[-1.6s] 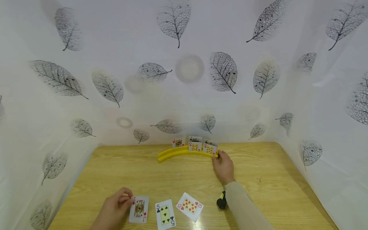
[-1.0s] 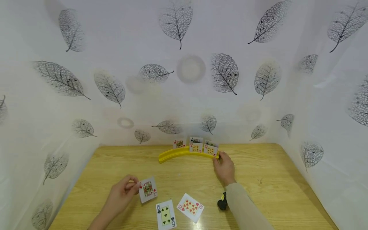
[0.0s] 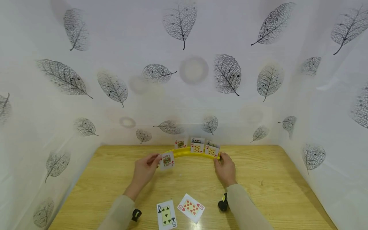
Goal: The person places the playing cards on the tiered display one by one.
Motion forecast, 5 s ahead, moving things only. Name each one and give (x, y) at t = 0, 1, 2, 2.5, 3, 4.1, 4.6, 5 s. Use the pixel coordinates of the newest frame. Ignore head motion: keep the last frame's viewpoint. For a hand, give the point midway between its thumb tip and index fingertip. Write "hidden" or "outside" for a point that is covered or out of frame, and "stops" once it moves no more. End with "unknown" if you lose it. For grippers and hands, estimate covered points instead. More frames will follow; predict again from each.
king of diamonds playing card: (167, 160) (175, 153) (182, 149) stops
left hand: (161, 157) (170, 149) (177, 146) (178, 146) (178, 146) (178, 147) (177, 147) (175, 148)

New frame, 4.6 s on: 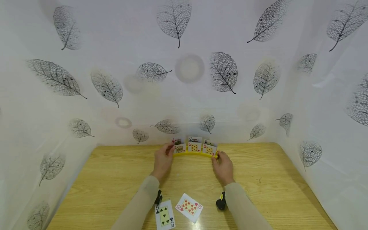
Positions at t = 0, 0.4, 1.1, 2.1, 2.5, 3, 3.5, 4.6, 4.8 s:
five of clubs playing card: (164, 215) (164, 215) (164, 215) (164, 215) (165, 215) (165, 214) (164, 211) (162, 209) (161, 205)
left hand: (174, 147) (172, 148) (167, 161) (160, 201) (158, 209) (158, 209) (158, 209) (156, 201) (154, 198)

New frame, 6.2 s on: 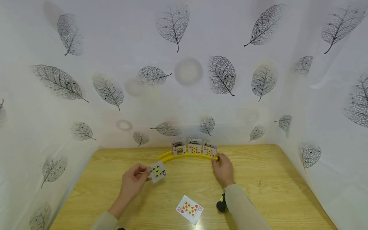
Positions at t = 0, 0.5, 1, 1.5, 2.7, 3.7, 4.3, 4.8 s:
five of clubs playing card: (157, 172) (159, 163) (160, 153) (161, 149) (163, 150) stops
left hand: (149, 172) (153, 162) (154, 154) (155, 149) (157, 149) (159, 149) (159, 149) (155, 154)

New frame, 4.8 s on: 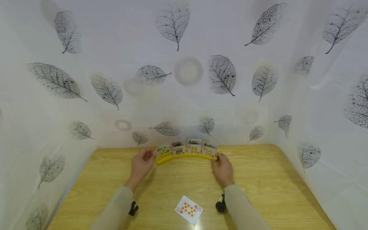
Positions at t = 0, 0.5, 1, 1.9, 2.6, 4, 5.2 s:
ten of hearts playing card: (189, 210) (189, 210) (189, 210) (189, 210) (188, 210) (187, 206) (180, 185)
left hand: (155, 154) (158, 167) (173, 185) (183, 199) (183, 201) (182, 201) (174, 184)

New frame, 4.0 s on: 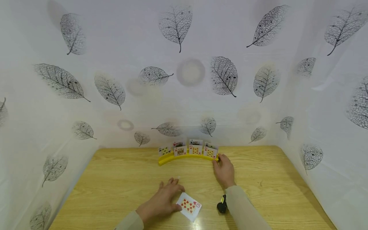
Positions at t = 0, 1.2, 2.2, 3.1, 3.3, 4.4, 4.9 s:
ten of hearts playing card: (189, 206) (181, 186) (166, 162) (165, 156) stops
left hand: (183, 201) (175, 184) (163, 160) (163, 155) stops

